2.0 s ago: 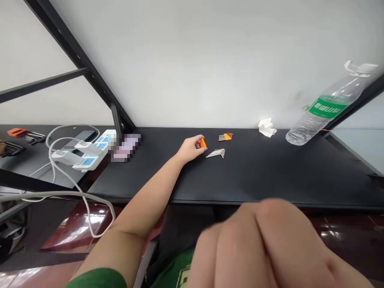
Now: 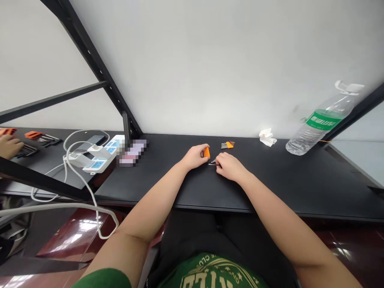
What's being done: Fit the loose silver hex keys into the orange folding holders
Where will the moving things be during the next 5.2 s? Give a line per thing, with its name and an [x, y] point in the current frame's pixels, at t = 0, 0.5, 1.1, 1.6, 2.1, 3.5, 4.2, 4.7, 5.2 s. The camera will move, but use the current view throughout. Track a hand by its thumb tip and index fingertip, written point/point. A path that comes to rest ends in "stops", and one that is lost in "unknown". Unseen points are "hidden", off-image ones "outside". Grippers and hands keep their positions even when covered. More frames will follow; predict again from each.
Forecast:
silver hex key: [212, 164] [215, 156] hidden hidden hidden hidden hidden hidden hidden
silver hex key: hidden hidden hidden [218, 165] [215, 153] hidden hidden hidden hidden
left hand: [208, 158]/[210, 149] [210, 158]/[212, 148] [209, 158]/[212, 148] [209, 156]/[212, 147] [209, 157]/[212, 148] [214, 163]/[216, 154] [205, 160]/[211, 151] [211, 162]/[215, 155] [213, 163]/[215, 155]
right hand: [219, 165]/[218, 167] [220, 157]/[218, 159] [225, 161]/[223, 163] [227, 167]/[226, 166] [223, 155]/[221, 157] [218, 157]/[219, 160] [228, 165]/[227, 167] [222, 161]/[213, 161] [224, 160]/[215, 159]

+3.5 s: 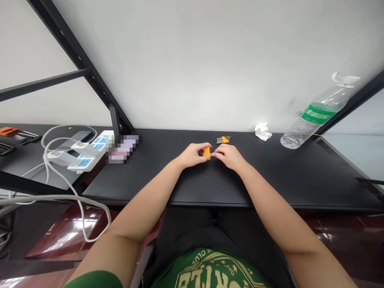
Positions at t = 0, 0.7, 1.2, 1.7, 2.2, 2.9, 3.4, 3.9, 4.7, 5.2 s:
left hand: [209, 159]/[212, 149] [200, 156]/[206, 147] [206, 158]/[210, 150] [208, 159]/[210, 150] [208, 160]/[211, 157] [205, 155]/[207, 145] [207, 157]/[210, 147] stops
right hand: [213, 153]/[214, 156] [223, 161]/[222, 162] [217, 157]/[208, 157] [219, 156]/[211, 155] [215, 157]/[209, 158] [222, 155]/[221, 158] [220, 155]/[219, 156] [217, 152]/[214, 155] [222, 155]/[221, 158] [219, 156]/[216, 157]

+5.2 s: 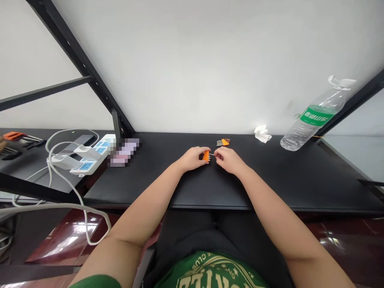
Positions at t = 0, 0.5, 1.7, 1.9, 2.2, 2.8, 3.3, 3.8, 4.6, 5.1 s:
orange hex key holder: [206, 156] [206, 157] [206, 155] [206, 154] [207, 155] [212, 156] [211, 156] [208, 157] [209, 160] [214, 157]
small silver hex key: hidden hidden hidden hidden hidden hidden [224, 159] [216, 156] [214, 155] hidden
right hand: [219, 159]/[216, 159] [218, 156]/[214, 158] [224, 158]/[223, 161] [225, 162]/[225, 162] [219, 156]/[217, 158] [216, 149]/[214, 150] [220, 148]/[225, 152] [221, 160]/[220, 160] [217, 156]/[215, 159] [215, 150]/[219, 153]

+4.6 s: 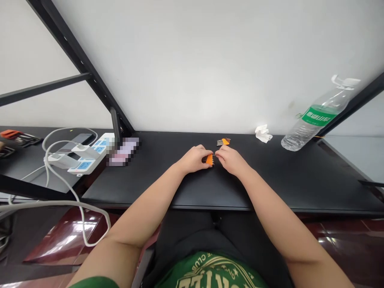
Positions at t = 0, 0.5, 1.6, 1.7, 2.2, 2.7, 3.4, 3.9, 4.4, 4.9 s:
orange hex key holder: [209, 160] [215, 157] [200, 147] stops
orange hex key holder: [225, 142] [225, 142] [218, 153] [216, 155] [208, 159] [209, 157] [207, 156] [207, 156] [208, 156] [214, 158]
bunch of long silver hex keys: hidden hidden hidden hidden [213, 156] [215, 156] [222, 155] [226, 156] [220, 157] hidden
left hand: [211, 166]/[215, 157] [216, 165]/[219, 152] [200, 150]/[202, 147] [208, 156]/[208, 155] [212, 161]/[211, 160] [212, 161]/[212, 154] [209, 161]/[210, 151] [208, 161]/[210, 151] [209, 161]/[210, 148] [216, 163]/[216, 147]
right hand: [218, 155]/[216, 159] [216, 150]/[220, 153] [224, 149]/[220, 145] [221, 151]/[220, 148] [214, 158]/[214, 162] [220, 154]/[218, 158] [229, 152]/[226, 153] [233, 152]/[232, 149] [229, 158]/[226, 157] [220, 160]/[212, 154]

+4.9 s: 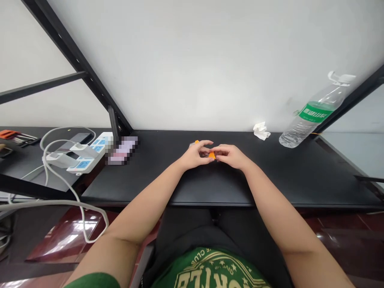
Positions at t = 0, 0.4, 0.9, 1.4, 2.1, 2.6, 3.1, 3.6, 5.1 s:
bunch of short silver hex keys: hidden hidden hidden [216, 151] [221, 149] [224, 147] stops
left hand: [213, 160]/[213, 145] [214, 162]/[214, 147] [214, 160]/[217, 145] [210, 160]/[211, 148] [206, 158]/[207, 151] stops
right hand: [217, 158]/[209, 152] [216, 158]/[211, 153] [214, 151]/[213, 152] [219, 148]/[219, 152] [227, 148]/[226, 152] [228, 146]/[226, 148] [230, 145]/[227, 146] [232, 143]/[230, 145] [234, 145]/[232, 145]

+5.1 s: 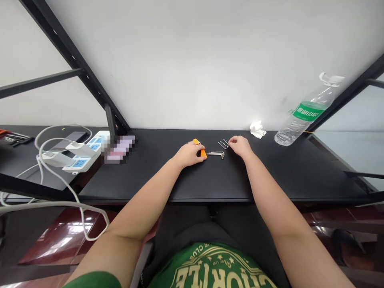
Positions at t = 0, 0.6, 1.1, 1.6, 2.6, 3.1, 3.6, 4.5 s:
bunch of short silver hex keys: [224, 144] [223, 144] [224, 144] [222, 144] [220, 145] [222, 145] [219, 148] [216, 148]
right hand: [231, 143]/[229, 143] [228, 148]/[229, 147] [232, 144]/[227, 143] [223, 147]/[224, 147] [222, 148]/[224, 149] [228, 140]/[227, 139] [225, 147]/[224, 150] [221, 147]/[217, 146]

